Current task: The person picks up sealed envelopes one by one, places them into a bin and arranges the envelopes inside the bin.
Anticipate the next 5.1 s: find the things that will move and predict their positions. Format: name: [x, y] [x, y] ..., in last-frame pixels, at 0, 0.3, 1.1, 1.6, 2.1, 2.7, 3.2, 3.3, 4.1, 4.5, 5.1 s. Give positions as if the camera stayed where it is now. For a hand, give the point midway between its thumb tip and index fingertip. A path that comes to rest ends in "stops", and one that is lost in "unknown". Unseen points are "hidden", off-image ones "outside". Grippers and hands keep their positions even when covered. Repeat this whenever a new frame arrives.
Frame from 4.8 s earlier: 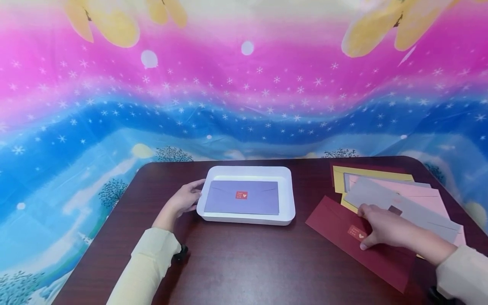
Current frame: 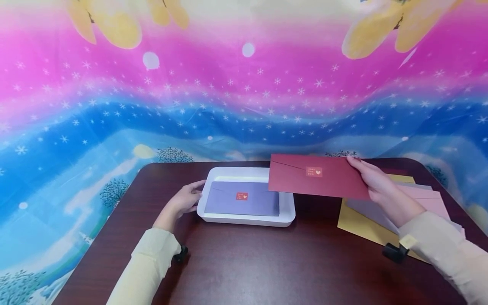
dark red envelope with heart sticker: [315, 175] [302, 174] [271, 177] [259, 180] [250, 190] [244, 193] stops
right hand: [350, 158] [335, 157] [306, 160] [293, 163] [283, 172] [275, 175] [283, 174] [284, 174] [285, 172] [285, 169] [297, 164]

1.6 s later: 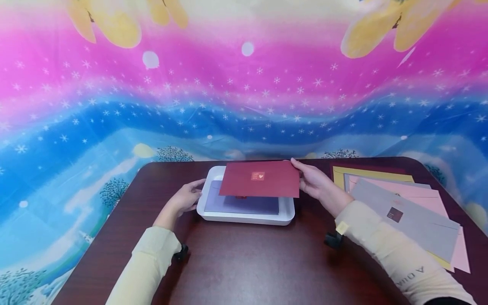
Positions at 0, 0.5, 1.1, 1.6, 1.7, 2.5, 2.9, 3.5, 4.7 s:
dark red envelope with heart sticker: [258, 179] [250, 189] [244, 191] stops
right hand: [292, 162] [282, 171] [274, 174] [282, 173] [284, 172] [284, 171] [284, 168] [297, 163] [369, 175]

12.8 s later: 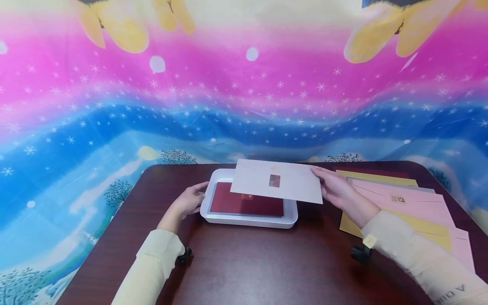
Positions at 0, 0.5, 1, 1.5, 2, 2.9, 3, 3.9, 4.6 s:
gray envelope with brown sticker: [275, 180] [260, 185] [250, 192] [246, 195] stops
right hand: [312, 168] [297, 172] [286, 177] [280, 180] [277, 179] [285, 175] [286, 175] [287, 173] [296, 167]

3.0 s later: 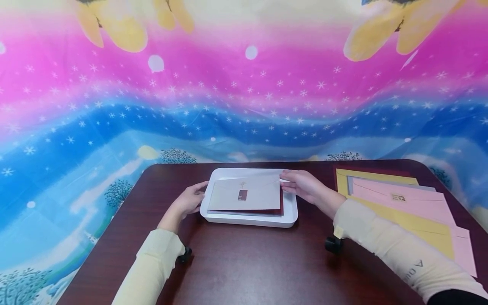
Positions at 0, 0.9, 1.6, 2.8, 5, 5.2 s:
yellow envelope with tan sticker: [393, 222] [393, 222] [393, 222] [393, 222] [369, 215] [367, 214]
right hand: [286, 174] [287, 172] [295, 167] [350, 171] [392, 214] [387, 211]

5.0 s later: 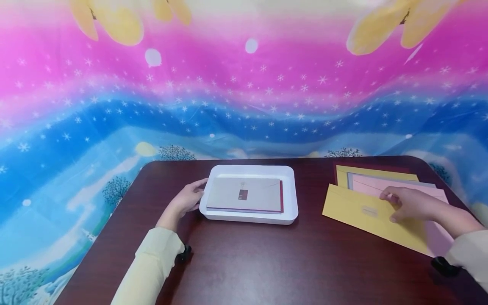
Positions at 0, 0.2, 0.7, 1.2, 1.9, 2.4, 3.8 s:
yellow envelope with tan sticker: [371, 213] [368, 211] [368, 210] [367, 209] [363, 207] [360, 202] [331, 171]

